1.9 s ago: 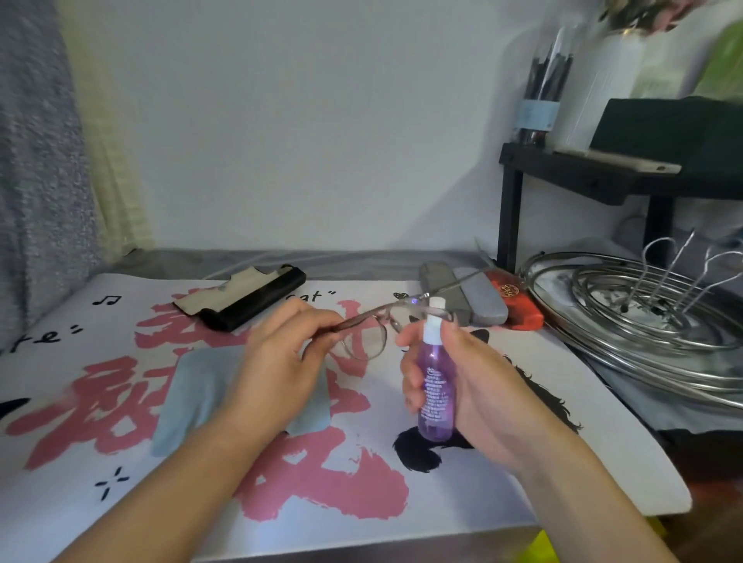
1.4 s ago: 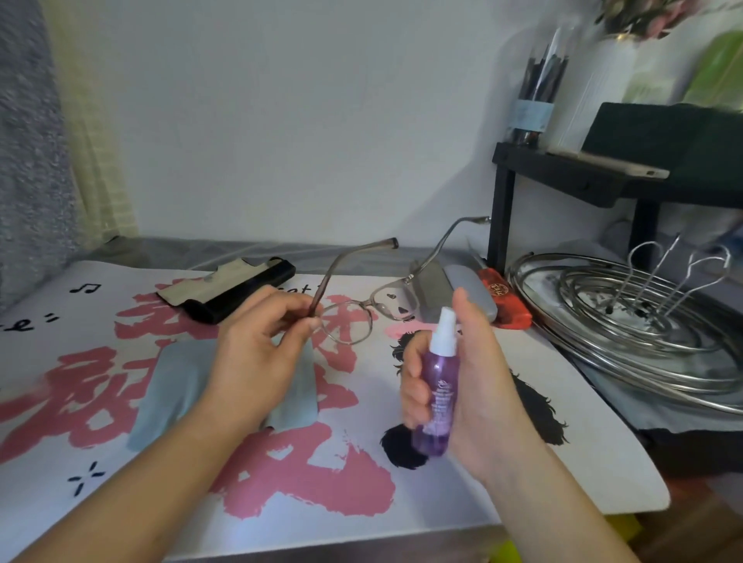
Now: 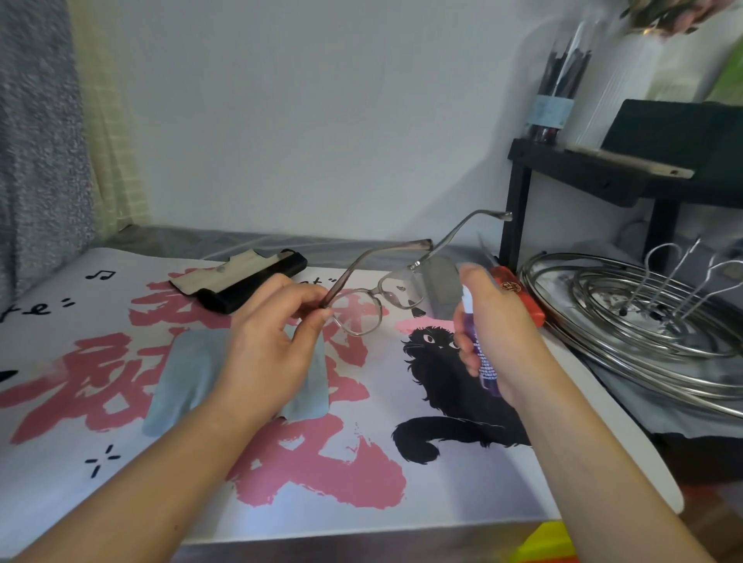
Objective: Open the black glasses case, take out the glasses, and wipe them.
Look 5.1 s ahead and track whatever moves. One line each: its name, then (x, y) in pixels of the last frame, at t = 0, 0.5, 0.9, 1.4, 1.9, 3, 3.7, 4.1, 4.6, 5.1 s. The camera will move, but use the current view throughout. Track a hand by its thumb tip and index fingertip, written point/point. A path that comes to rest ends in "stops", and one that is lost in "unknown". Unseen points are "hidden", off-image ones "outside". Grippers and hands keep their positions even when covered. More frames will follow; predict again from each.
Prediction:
gray-framed glasses: (380, 294) (370, 291) (362, 289) (358, 288) (366, 292) (221, 379) outside outside outside outside
purple spray bottle: (481, 346) (455, 349) (446, 345) (435, 341) (524, 318) stops
light blue cleaning cloth: (232, 377) (232, 377) (232, 377) (232, 377) (232, 377) (214, 381) hidden hidden outside outside
left hand: (320, 308)/(324, 302) (309, 307)/(318, 296) (305, 307)/(313, 302) (301, 311)/(310, 302) (306, 314)/(313, 306) (127, 371)/(133, 355) (187, 502)/(194, 481) outside/(251, 548) outside outside
right hand: (461, 274)/(464, 330) (458, 270)/(437, 351) (362, 320)/(385, 378) (453, 300)/(431, 358) (506, 316)/(515, 292) (308, 326)/(307, 332) (334, 358)/(319, 323) outside outside outside

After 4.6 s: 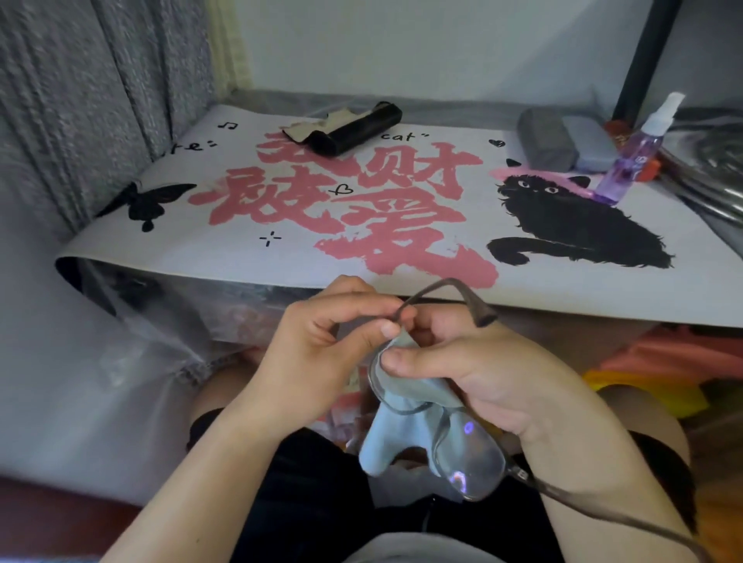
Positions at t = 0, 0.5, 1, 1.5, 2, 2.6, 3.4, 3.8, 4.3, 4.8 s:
gray-framed glasses: (441, 416) (415, 423) (420, 415) (431, 422) (427, 399) (412, 426) (422, 433) (415, 458) (434, 424) (384, 374)
light blue cleaning cloth: (406, 403) (374, 416) (365, 406) (374, 408) (403, 366) (375, 430) (371, 426) (360, 439) (380, 398) (421, 402)
left hand: (397, 324)/(410, 306) (386, 319)/(404, 305) (387, 317)/(402, 303) (393, 329)/(407, 318) (383, 317)/(399, 296) (381, 327)/(397, 309) (381, 332)/(400, 313) (393, 341)/(411, 336) (394, 327)/(408, 322) (331, 282)/(344, 273)
right hand: (387, 367)/(375, 349) (355, 400)/(350, 381) (378, 341)/(364, 348) (378, 357)/(370, 375) (396, 331)/(397, 343) (367, 399)/(382, 386) (376, 416)/(378, 363) (379, 448)/(339, 413) (372, 363)/(379, 317) (423, 358)/(411, 333)

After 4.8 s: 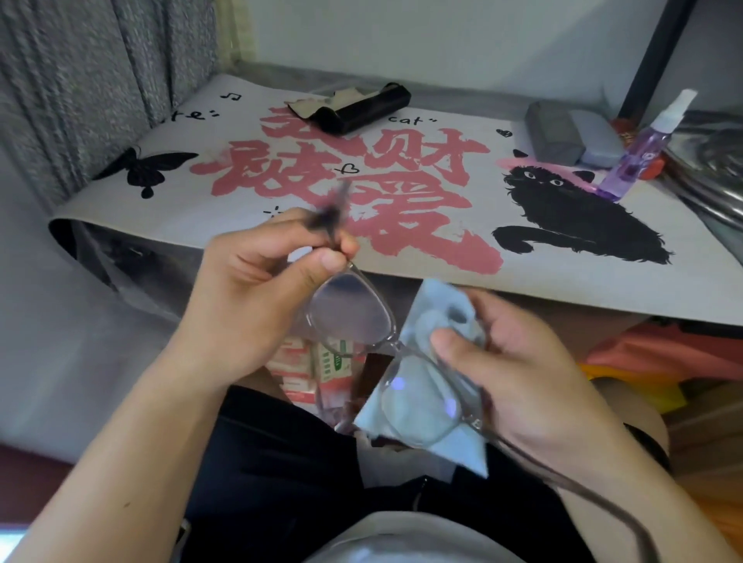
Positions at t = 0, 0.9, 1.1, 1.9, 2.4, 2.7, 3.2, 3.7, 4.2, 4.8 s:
gray-framed glasses: (394, 348) (434, 390) (428, 395) (444, 405) (420, 406) (450, 422) (451, 404) (418, 437) (419, 416) (425, 417)
light blue cleaning cloth: (430, 377) (387, 353) (390, 359) (405, 360) (404, 389) (415, 404) (407, 386) (386, 390) (374, 380) (379, 380)
left hand: (342, 255)/(359, 245) (385, 295)/(404, 286) (388, 295)/(402, 283) (398, 306)/(415, 300) (388, 297)/(405, 290) (398, 310)/(417, 306) (386, 306)/(399, 303) (396, 314)/(410, 314) (395, 315)/(409, 304) (402, 307)/(421, 298)
right hand: (428, 338)/(418, 312) (387, 322)/(382, 293) (395, 340)/(386, 305) (412, 342)/(398, 289) (423, 396)/(382, 333) (454, 411)/(400, 357) (421, 368)/(363, 324) (385, 357)/(354, 312) (360, 354)/(332, 314) (354, 361)/(347, 290)

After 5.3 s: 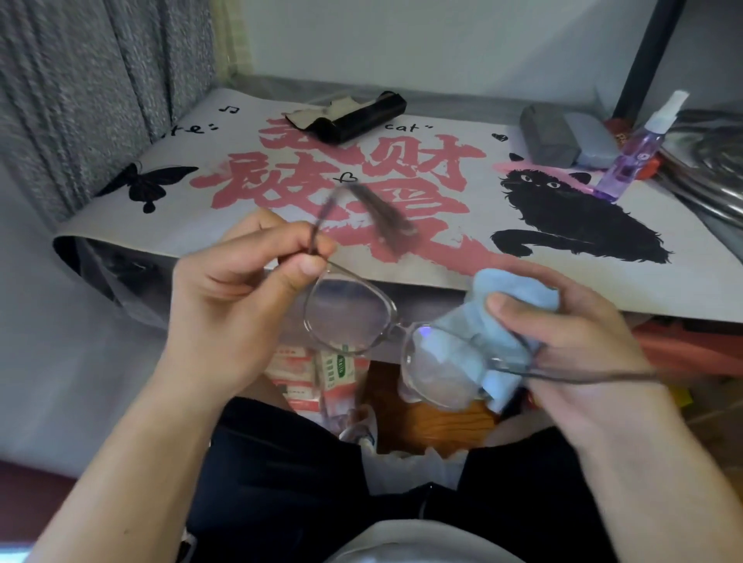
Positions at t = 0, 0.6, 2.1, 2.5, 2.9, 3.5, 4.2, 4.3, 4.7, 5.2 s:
gray-framed glasses: (402, 332) (359, 207) (420, 214) (435, 227) (441, 240) (444, 267) (457, 274) (413, 277) (392, 334) (389, 368)
light blue cleaning cloth: (493, 333) (407, 326) (415, 263) (424, 270) (423, 283) (416, 306) (425, 322) (427, 360) (511, 318) (393, 360)
left hand: (328, 255)/(338, 240) (318, 251)/(313, 240) (373, 290)/(375, 284) (383, 287)/(382, 281) (371, 289)/(378, 284) (347, 285)/(362, 272) (347, 270)/(362, 276) (319, 260)/(331, 251) (317, 253)/(338, 261) (363, 282)/(377, 277)
right hand: (491, 306)/(489, 257) (415, 295)/(426, 256) (415, 276)/(387, 252) (397, 300)/(387, 271) (406, 277)/(394, 262) (404, 316)/(380, 285) (419, 293)/(393, 310) (431, 337)/(399, 357) (518, 263)/(470, 303) (372, 389)/(390, 363)

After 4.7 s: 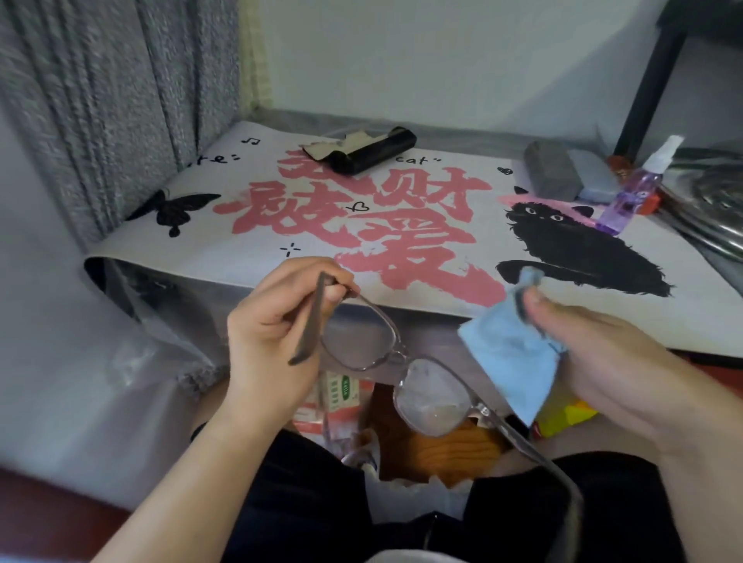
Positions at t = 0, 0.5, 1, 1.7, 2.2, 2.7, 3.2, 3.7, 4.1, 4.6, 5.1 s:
gray-framed glasses: (401, 360) (398, 394) (405, 382) (394, 361) (393, 363) (395, 362) (384, 354) (375, 351) (373, 358) (378, 357) (385, 372)
light blue cleaning cloth: (515, 348) (401, 385) (426, 383) (467, 292) (482, 261) (478, 309) (423, 392) (419, 405) (422, 419) (415, 427) (428, 434)
left hand: (332, 281)/(352, 289) (374, 309)/(388, 305) (362, 301)/(376, 303) (336, 276)/(344, 263) (336, 280)/(352, 265) (338, 286)/(352, 275) (324, 274)/(340, 270) (318, 274)/(327, 259) (324, 277)/(337, 270) (334, 278)/(343, 265) (344, 288)/(356, 280)
right hand: (521, 296)/(475, 332) (380, 413)/(399, 388) (423, 376)/(389, 373) (513, 242)/(455, 246) (501, 211)/(493, 214) (500, 212)/(480, 221) (405, 348)/(416, 346) (404, 404)/(372, 393) (402, 420)/(393, 411) (372, 417)/(380, 402) (396, 383)/(385, 422)

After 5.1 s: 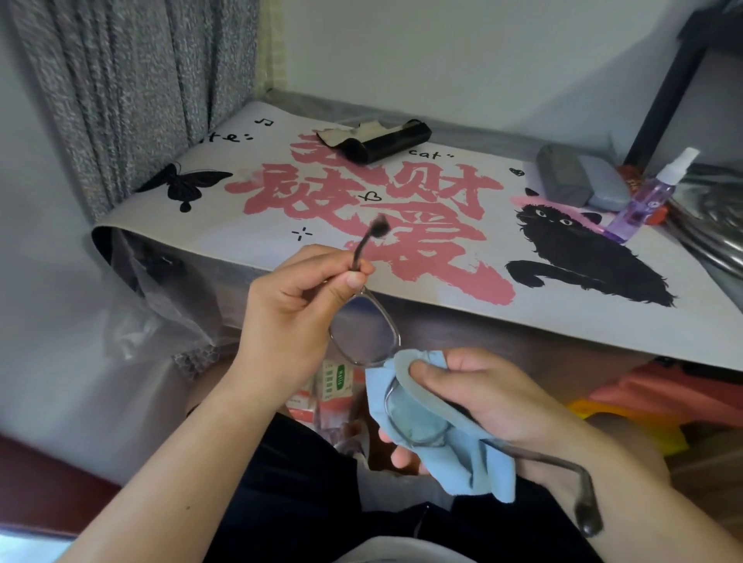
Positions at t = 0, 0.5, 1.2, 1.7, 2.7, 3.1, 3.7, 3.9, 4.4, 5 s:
gray-framed glasses: (396, 360) (405, 371) (395, 360) (404, 377) (411, 372) (403, 369) (395, 366) (396, 370) (418, 381) (442, 404)
light blue cleaning cloth: (435, 423) (419, 448) (442, 424) (429, 434) (456, 460) (421, 456) (425, 465) (427, 468) (438, 450) (412, 390)
left hand: (360, 274)/(373, 267) (378, 285)/(400, 273) (360, 267)/(371, 257) (385, 283)/(397, 279) (374, 277)/(393, 263) (366, 276)/(385, 271) (359, 276)/(374, 260) (365, 278)/(381, 271) (387, 294)/(401, 288) (409, 304)/(425, 302)
right hand: (406, 372)/(392, 409) (385, 433)/(382, 404) (396, 377)/(385, 404) (399, 396)/(387, 401) (419, 404)/(420, 375) (412, 387)/(387, 350) (419, 452)/(384, 379) (405, 446)/(374, 363) (408, 427)/(393, 352) (416, 341)/(403, 318)

